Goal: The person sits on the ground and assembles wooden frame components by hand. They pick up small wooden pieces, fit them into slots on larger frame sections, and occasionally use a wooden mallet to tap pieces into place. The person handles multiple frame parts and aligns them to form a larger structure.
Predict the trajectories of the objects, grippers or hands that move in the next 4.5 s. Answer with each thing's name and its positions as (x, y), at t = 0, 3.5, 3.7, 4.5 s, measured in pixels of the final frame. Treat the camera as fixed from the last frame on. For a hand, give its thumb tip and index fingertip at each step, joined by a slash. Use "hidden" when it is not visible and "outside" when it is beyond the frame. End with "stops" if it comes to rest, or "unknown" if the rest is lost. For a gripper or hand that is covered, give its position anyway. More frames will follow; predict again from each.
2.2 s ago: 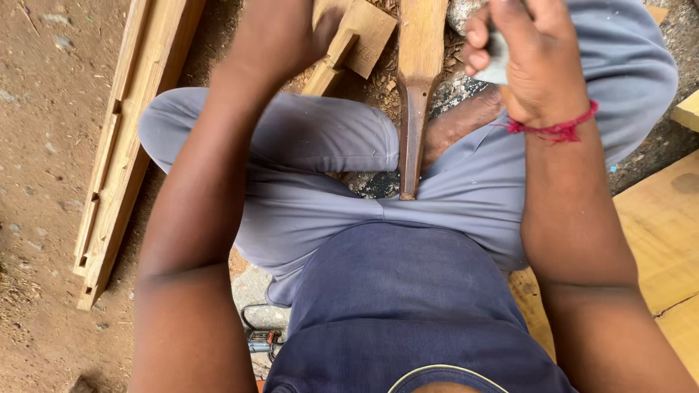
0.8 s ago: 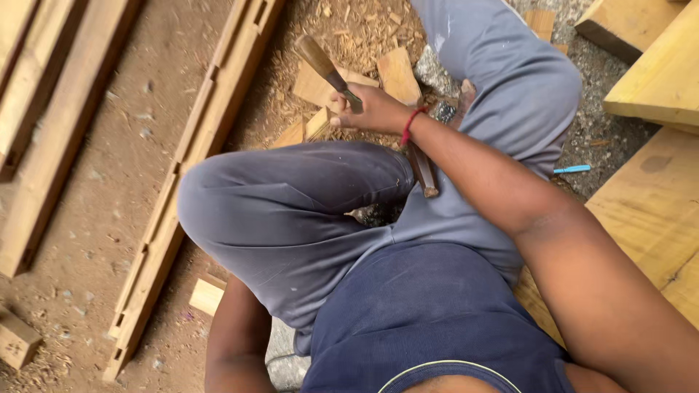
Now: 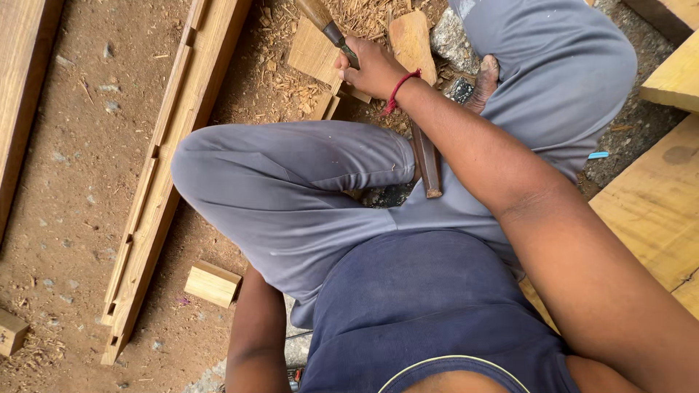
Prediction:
wide chisel with wooden handle: (333, 33) (334, 88) (257, 104) (310, 102)
left hand: (284, 201)/(282, 197) (351, 42)/(345, 45) (308, 81)/(296, 71) (323, 84)/(313, 104)

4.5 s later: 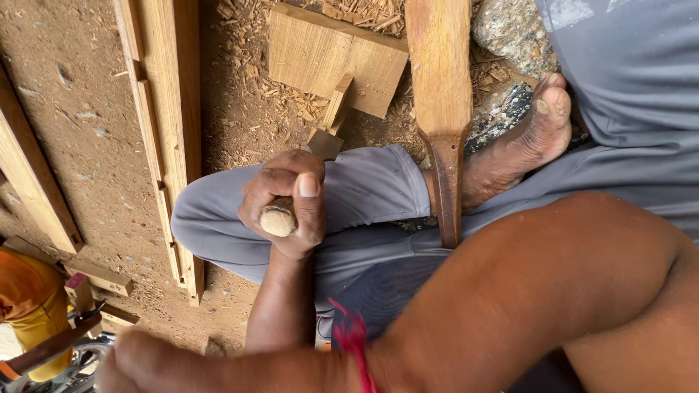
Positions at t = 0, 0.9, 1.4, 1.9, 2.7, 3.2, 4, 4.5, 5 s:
wide chisel with wooden handle: (293, 196) (288, 182) (334, 27) (292, 100) outside outside outside outside hidden
short wooden rail with tenons: (329, 126) (329, 126) (329, 126) (329, 126) (326, 77) (262, 86) (83, 19) (59, 21) (59, 21)
left hand: (306, 171)/(299, 188) (301, 166)/(297, 168) outside (248, 16)/(255, 39) (327, 72)/(302, 58) (285, 65)/(266, 50) outside (264, 188)/(241, 163) outside/(647, 135)
right hand: (168, 369)/(187, 281) (181, 349)/(203, 271) unknown

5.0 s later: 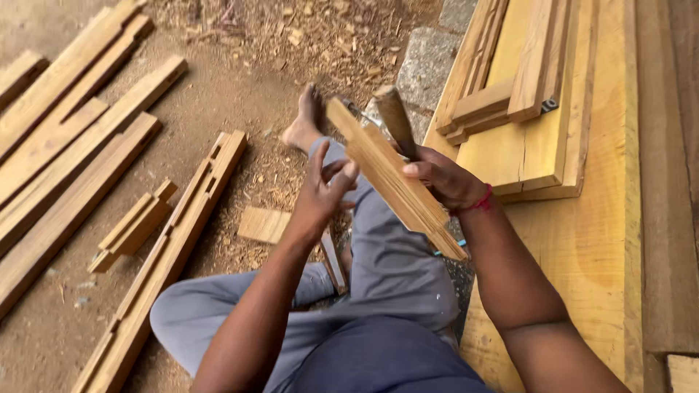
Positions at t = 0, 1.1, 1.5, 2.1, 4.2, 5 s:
wide chisel with wooden handle: (404, 136) (322, 145) (265, 209) (265, 200) hidden hidden
short wooden rail with tenons: (393, 180) (217, 183) (240, 249) (263, 251) hidden (267, 250)
left hand: (352, 174)/(326, 147) (130, 210)/(162, 209) (193, 321)/(192, 316) (150, 327)/(144, 333) (276, 240)/(267, 231) unknown
right hand: (404, 167)/(382, 144) (301, 171)/(299, 159) (270, 223)/(267, 212) (267, 217)/(261, 212) (168, 244)/(206, 234) unknown

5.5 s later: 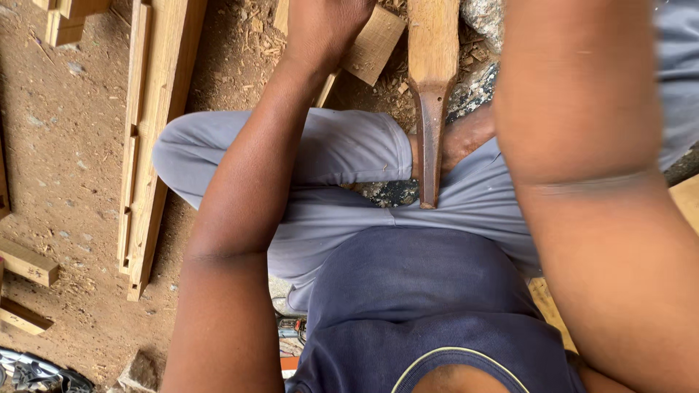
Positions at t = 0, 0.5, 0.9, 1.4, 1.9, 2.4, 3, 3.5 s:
wide chisel with wooden handle: hidden (384, 9) outside outside outside outside outside outside
short wooden rail with tenons: (325, 91) (325, 91) (305, 44) (122, 36) (321, 79) (330, 76) (335, 68) (347, 74)

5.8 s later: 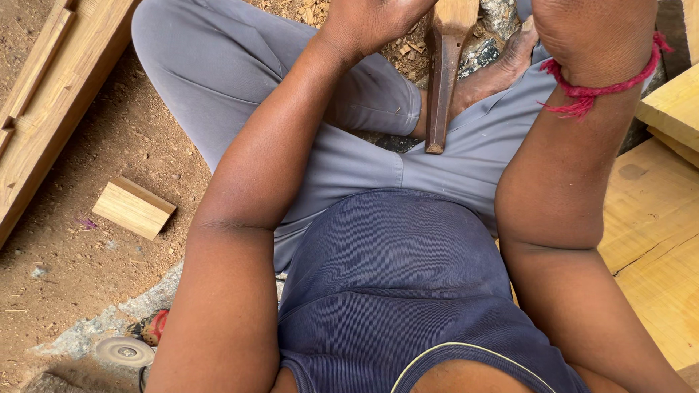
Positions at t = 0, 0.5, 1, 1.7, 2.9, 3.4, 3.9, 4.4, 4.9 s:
wide chisel with wooden handle: hidden hidden hidden outside outside (626, 36) (641, 56) hidden hidden
short wooden rail with tenons: hidden hidden hidden outside outside (365, 25) outside outside (511, 108)
long wooden beam with mortise slots: (55, 93) (55, 93) (55, 93) (55, 93) (55, 93) (55, 93) (55, 93) (55, 93) (100, 38)

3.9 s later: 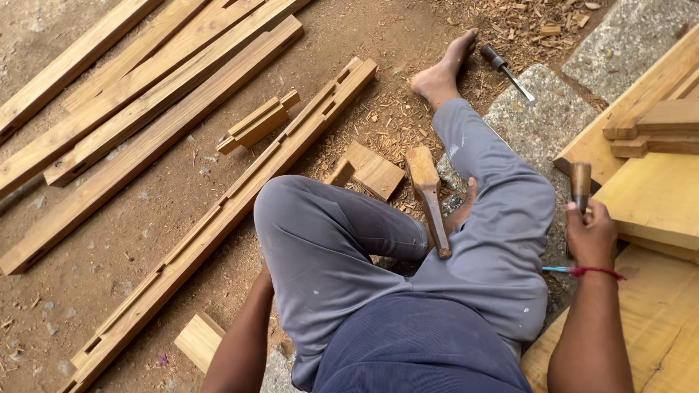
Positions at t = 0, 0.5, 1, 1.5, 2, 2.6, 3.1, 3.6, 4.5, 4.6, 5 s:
wide chisel with wooden handle: (580, 199) hidden hidden hidden hidden hidden hidden hidden hidden (545, 258) (545, 258)
short wooden rail with tenons: (336, 178) (248, 175) (461, 223) (506, 225) (496, 218) (497, 218) (501, 217) (518, 203) (473, 156) stops
long wooden beam with mortise slots: (229, 207) (229, 207) (224, 225) (241, 211) (240, 205) (246, 230) (268, 271) (284, 251) (286, 230) stops
left hand: (298, 226)/(295, 221) (241, 217)/(224, 203) (264, 191)/(240, 176) (253, 219)/(233, 190) (238, 242)/(211, 215) (248, 264)/(226, 232) (277, 276)/(255, 250) (280, 252)/(265, 229) (282, 177)/(272, 173) (329, 177)/(311, 160) (331, 177)/(317, 172)
right hand: (568, 205)/(574, 203) (572, 190)/(588, 175) (464, 237)/(481, 220) (510, 227)/(521, 234) (495, 222)/(504, 223) (498, 221)/(507, 223) (506, 219)/(512, 222) (533, 198)/(538, 208) (490, 167)/(470, 160) (484, 168)/(464, 161) (479, 174)/(461, 165)

